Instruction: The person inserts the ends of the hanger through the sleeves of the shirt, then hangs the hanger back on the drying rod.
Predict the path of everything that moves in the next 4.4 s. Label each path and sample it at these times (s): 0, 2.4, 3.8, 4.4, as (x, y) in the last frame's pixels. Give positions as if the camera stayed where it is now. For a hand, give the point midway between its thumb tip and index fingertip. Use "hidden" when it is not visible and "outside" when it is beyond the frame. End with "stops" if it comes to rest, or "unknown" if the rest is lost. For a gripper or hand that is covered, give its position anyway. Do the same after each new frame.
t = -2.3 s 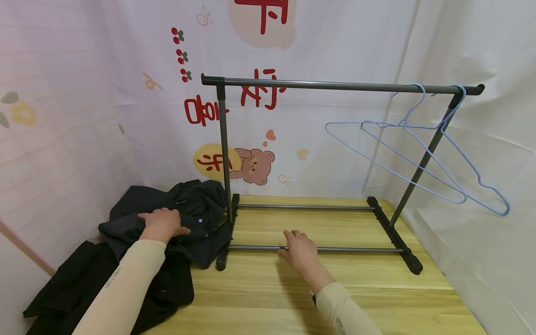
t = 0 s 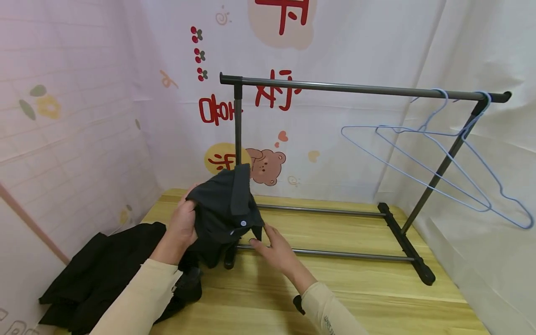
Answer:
dark gray button-up shirt: (222, 212) (292, 248) stops
left hand: (204, 183) (241, 239) (259, 217) (258, 229)
right hand: (256, 231) (318, 246) (302, 256) (304, 247)

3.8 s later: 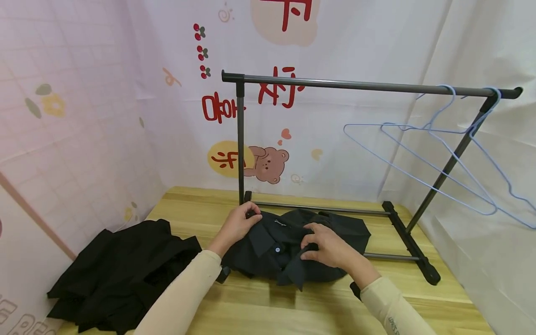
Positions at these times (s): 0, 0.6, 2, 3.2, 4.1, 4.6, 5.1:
light blue wire hanger: (464, 164) (464, 164) (464, 164) (463, 163) (458, 161) (487, 166) (468, 220)
left hand: (261, 215) (260, 227) (260, 230) stops
right hand: (303, 254) (306, 246) (377, 235) outside (480, 158) (513, 173) (492, 230)

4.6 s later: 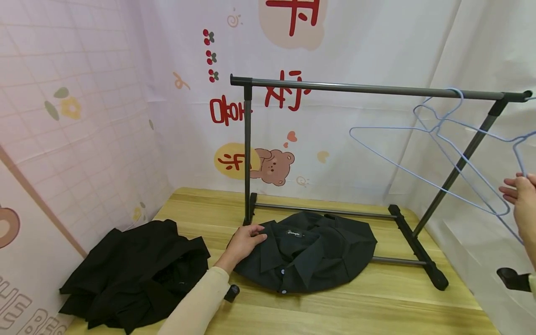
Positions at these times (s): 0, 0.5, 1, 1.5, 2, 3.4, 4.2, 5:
dark gray button-up shirt: (305, 252) (305, 252) (304, 251) (305, 251) (304, 251) (299, 254) (299, 242) (300, 251)
light blue wire hanger: (496, 169) (476, 225) (409, 252) (360, 259) (340, 242) (315, 237) (343, 228) (328, 235)
left hand: (266, 234) (266, 235) (266, 233) (268, 228) (283, 225) (285, 216) (254, 210) (277, 227)
right hand: (522, 177) (500, 235) (433, 260) (384, 260) (364, 239) (319, 223) (345, 208) (331, 215)

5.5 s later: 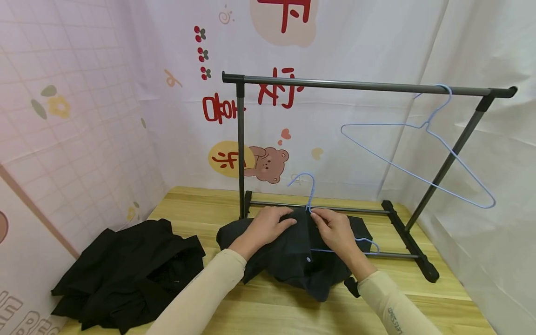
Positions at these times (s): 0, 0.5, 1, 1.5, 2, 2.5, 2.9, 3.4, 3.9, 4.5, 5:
dark gray button-up shirt: (293, 251) (294, 252) (296, 247) (297, 245) (293, 237) (293, 240) (294, 240) (292, 235) (299, 237) (301, 233) (300, 232)
light blue wire hanger: (309, 231) (314, 233) (334, 236) (342, 234) (347, 234) (347, 239) (348, 241) (351, 241) (359, 241) stops
left hand: (296, 218) (295, 221) (255, 223) (238, 224) (229, 193) (221, 219) (211, 217) (210, 194) (190, 214) (173, 199) (152, 169)
right hand: (312, 213) (313, 224) (332, 221) (341, 220) (349, 219) (350, 226) (352, 229) (354, 228) (362, 228) stops

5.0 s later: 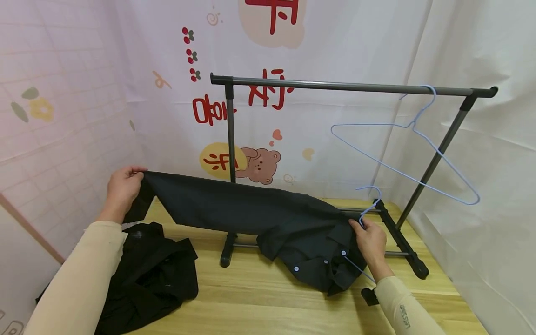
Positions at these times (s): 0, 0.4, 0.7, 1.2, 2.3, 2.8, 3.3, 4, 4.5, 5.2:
dark gray button-up shirt: (291, 233) (289, 236) (288, 238) (291, 242) (288, 247) (287, 254) stops
light blue wire hanger: (353, 239) (350, 239) (348, 239) (339, 236) (318, 234) (298, 235) (289, 232) (288, 230) (292, 232) (293, 233)
right hand: (356, 226) (352, 227) (350, 227) (336, 224) (311, 218) (293, 219) (299, 219) (299, 218) (293, 217) (293, 218)

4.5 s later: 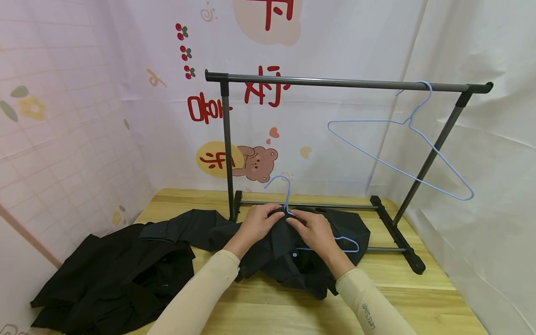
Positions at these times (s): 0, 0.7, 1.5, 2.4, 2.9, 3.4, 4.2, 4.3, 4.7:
light blue wire hanger: (289, 231) (290, 231) (275, 220) (273, 213) (272, 214) (267, 218) (259, 221) (257, 221) (254, 223)
left hand: (285, 212) (279, 217) (263, 206) (262, 201) (261, 204) (259, 205) (253, 213) stops
right hand: (290, 215) (290, 216) (310, 220) (327, 224) (340, 212) (337, 211) (335, 211) (333, 212) (327, 213)

